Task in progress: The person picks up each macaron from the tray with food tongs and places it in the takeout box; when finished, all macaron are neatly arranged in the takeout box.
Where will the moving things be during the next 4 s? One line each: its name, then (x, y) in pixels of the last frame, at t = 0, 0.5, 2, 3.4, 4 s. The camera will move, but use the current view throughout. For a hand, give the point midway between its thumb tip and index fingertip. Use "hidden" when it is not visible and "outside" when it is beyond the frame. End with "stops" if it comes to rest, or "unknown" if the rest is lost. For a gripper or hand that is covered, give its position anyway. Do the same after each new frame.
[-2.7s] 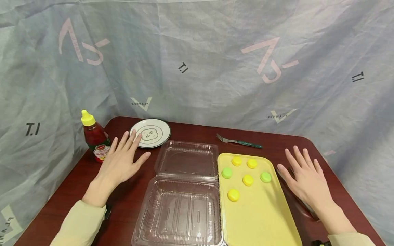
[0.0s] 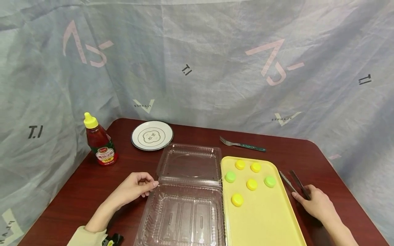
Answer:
metal food tongs: (301, 192) (305, 184) (271, 197) (259, 206) (259, 205)
right hand: (301, 191) (307, 184) (270, 201) (266, 215) (267, 215)

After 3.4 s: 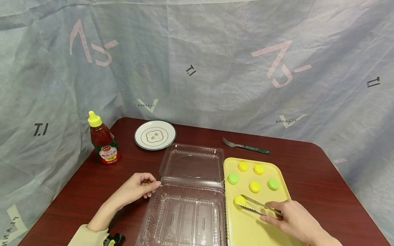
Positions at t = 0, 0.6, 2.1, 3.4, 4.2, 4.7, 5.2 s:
metal food tongs: (263, 209) (263, 208) (262, 180) (215, 187) (200, 197) (193, 201) (191, 203)
yellow macaron: (240, 202) (240, 201) (238, 174) (195, 184) (180, 195) (173, 201) (172, 204)
right hand: (269, 218) (270, 218) (268, 192) (219, 191) (205, 200) (199, 206) (200, 209)

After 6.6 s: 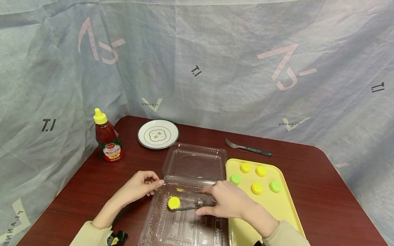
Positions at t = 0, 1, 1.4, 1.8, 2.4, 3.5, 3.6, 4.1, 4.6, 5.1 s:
metal food tongs: (196, 202) (236, 181) (252, 178) (266, 180) (283, 187) (294, 193) (294, 193) (294, 192) (296, 191) (296, 187)
right hand: (203, 206) (241, 186) (255, 185) (270, 189) (288, 195) (301, 201) (302, 201) (297, 201) (299, 200) (301, 197)

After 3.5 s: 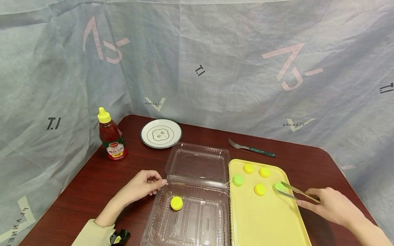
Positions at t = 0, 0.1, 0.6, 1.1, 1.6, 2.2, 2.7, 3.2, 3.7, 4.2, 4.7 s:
metal food tongs: (298, 195) (298, 195) (298, 194) (300, 193) (300, 189) (292, 184) (278, 184) (261, 185) (245, 187) (230, 193) (219, 198)
green macaron: (280, 187) (279, 187) (280, 188) (282, 186) (282, 182) (272, 177) (257, 178) (240, 180) (223, 184) (209, 192) (200, 199)
right hand: (305, 203) (306, 203) (301, 203) (303, 202) (306, 200) (297, 194) (287, 194) (268, 193) (257, 196) (243, 200) (231, 206)

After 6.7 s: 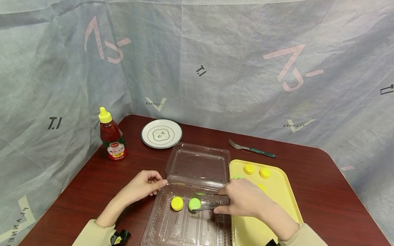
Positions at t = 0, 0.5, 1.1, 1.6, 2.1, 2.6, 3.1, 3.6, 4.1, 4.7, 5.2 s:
metal food tongs: (214, 202) (218, 201) (227, 196) (241, 186) (255, 178) (266, 173) (274, 173) (280, 175) stops
right hand: (224, 209) (223, 206) (233, 200) (247, 193) (259, 182) (269, 176) (277, 176) (283, 180) (285, 182) (287, 186) (285, 185)

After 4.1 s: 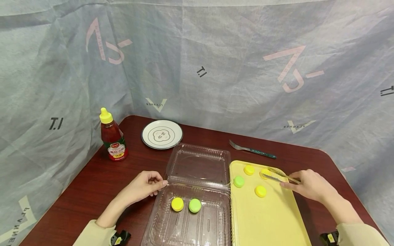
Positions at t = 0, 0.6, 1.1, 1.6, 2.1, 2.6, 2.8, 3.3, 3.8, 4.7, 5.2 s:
metal food tongs: (281, 178) (281, 178) (282, 178) (285, 177) (282, 176) (277, 176) (273, 177) (263, 182) (253, 190) (239, 203) (233, 207)
yellow macaron: (265, 174) (265, 174) (266, 174) (268, 171) (265, 170) (257, 170) (253, 171) (242, 176) (232, 184) (219, 200) (214, 205)
right hand: (286, 183) (287, 187) (286, 186) (286, 184) (285, 183) (280, 184) (276, 183) (269, 189) (259, 197) (249, 212) (244, 215)

